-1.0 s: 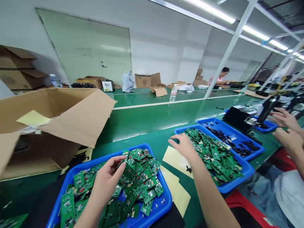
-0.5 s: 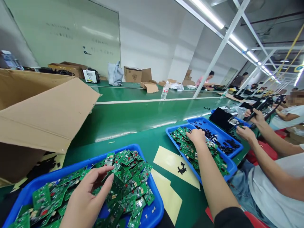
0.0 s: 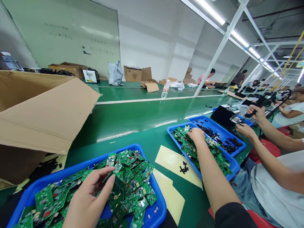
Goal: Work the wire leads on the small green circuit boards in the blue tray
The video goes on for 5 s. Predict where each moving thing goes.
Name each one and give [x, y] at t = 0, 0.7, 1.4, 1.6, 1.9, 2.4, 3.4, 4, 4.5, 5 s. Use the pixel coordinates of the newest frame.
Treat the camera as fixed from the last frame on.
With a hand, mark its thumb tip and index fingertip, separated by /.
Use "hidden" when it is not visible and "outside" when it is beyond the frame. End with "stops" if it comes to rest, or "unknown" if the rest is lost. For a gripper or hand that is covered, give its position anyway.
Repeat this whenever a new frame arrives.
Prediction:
small green circuit board: hidden [104, 196] [132, 192] [121, 188] [117, 189] [118, 190] [118, 191] [121, 191] [123, 183] [120, 202]
small black foam piece: hidden hidden [148, 170] [154, 155] [144, 160] [141, 162] hidden hidden hidden hidden
left hand: [114, 177]/[113, 171] [110, 172]/[111, 167] [133, 195]/[131, 205] [122, 191]/[117, 210] [119, 192]/[115, 211] [121, 194]/[118, 208] [121, 194]/[118, 211] [124, 193]/[119, 208] [129, 190]/[123, 193] [127, 175]/[127, 171]
right hand: [189, 132]/[192, 131] [188, 129]/[190, 130] [143, 176]/[144, 177] [150, 160]/[147, 158] [131, 198]/[136, 169] [136, 175]/[131, 174] [135, 174]/[129, 174] [133, 172]/[129, 175] [135, 175]/[135, 170] [184, 129]/[185, 128]

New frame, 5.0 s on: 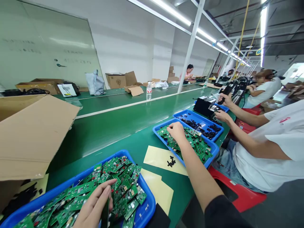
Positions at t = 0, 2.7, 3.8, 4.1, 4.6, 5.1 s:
small green circuit board: [105, 212] [103, 197] [106, 199] [107, 200] [109, 196] [110, 194]
left hand: [110, 184]/[113, 181] [106, 187]/[92, 172] [112, 196]/[116, 184] [114, 195]/[120, 196] [111, 196]/[117, 205] [111, 195]/[116, 206]
right hand: [166, 127]/[167, 127] [118, 171]/[123, 170] [118, 191]/[117, 199] [118, 191]/[117, 199] [117, 192]/[114, 198] [116, 191]/[114, 197]

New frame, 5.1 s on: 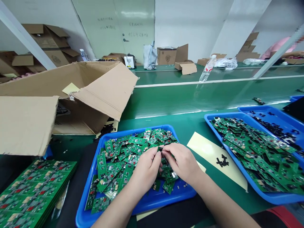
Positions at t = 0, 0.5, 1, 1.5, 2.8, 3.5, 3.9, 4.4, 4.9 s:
small green circuit board: [160, 151] [161, 151] [160, 149] [163, 157] [158, 150] [165, 157] [164, 154] [165, 153] [169, 155]
left hand: [161, 152]/[164, 162] [161, 151]/[164, 164] [161, 150]/[165, 164] [167, 157]/[166, 176] [158, 153]/[161, 141] [163, 157]/[163, 143] [163, 156]/[164, 144] [162, 155]/[166, 142] [169, 163]/[171, 145]
right hand: [165, 151]/[162, 154] [165, 148]/[171, 144] [171, 147]/[167, 149] [170, 150]/[165, 155] [167, 159]/[163, 160] [174, 175]/[164, 152] [168, 164]/[165, 157] [171, 159]/[170, 153] [173, 153]/[172, 150]

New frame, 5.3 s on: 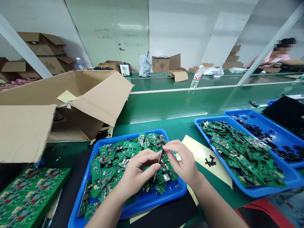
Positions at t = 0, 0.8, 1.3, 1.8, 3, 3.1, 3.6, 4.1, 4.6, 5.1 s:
small green circuit board: [158, 163] [159, 158] [159, 156] [162, 158] [159, 156] [159, 155] [159, 155] [157, 155] [152, 152] [158, 157]
left hand: [160, 164]/[165, 157] [160, 163]/[163, 150] [159, 162]/[161, 148] [161, 166]/[165, 153] [159, 161]/[162, 157] [158, 161]/[162, 153] [157, 159]/[160, 150] [155, 158]/[158, 147] [151, 156]/[152, 146] [155, 158]/[158, 151]
right hand: [169, 151]/[162, 150] [167, 153]/[165, 143] [166, 155]/[163, 144] [168, 152]/[168, 140] [169, 154]/[168, 141] [167, 152]/[164, 145] [166, 155]/[165, 157] [167, 161]/[161, 160] [171, 169]/[164, 171] [163, 158]/[163, 161]

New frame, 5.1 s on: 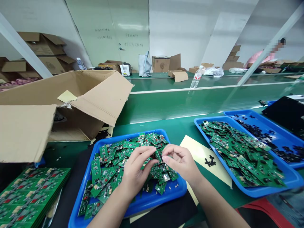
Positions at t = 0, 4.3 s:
right hand: [162, 158]/[163, 161] [236, 146]/[234, 143]

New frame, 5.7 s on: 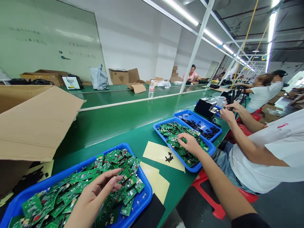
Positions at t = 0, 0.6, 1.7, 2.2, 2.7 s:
left hand: [117, 175]/[120, 171] [116, 178]/[120, 172] [109, 180]/[114, 173] outside outside
right hand: [179, 140]/[177, 140] [172, 133]/[172, 131] [173, 135]/[174, 133] [166, 141]/[168, 143] outside

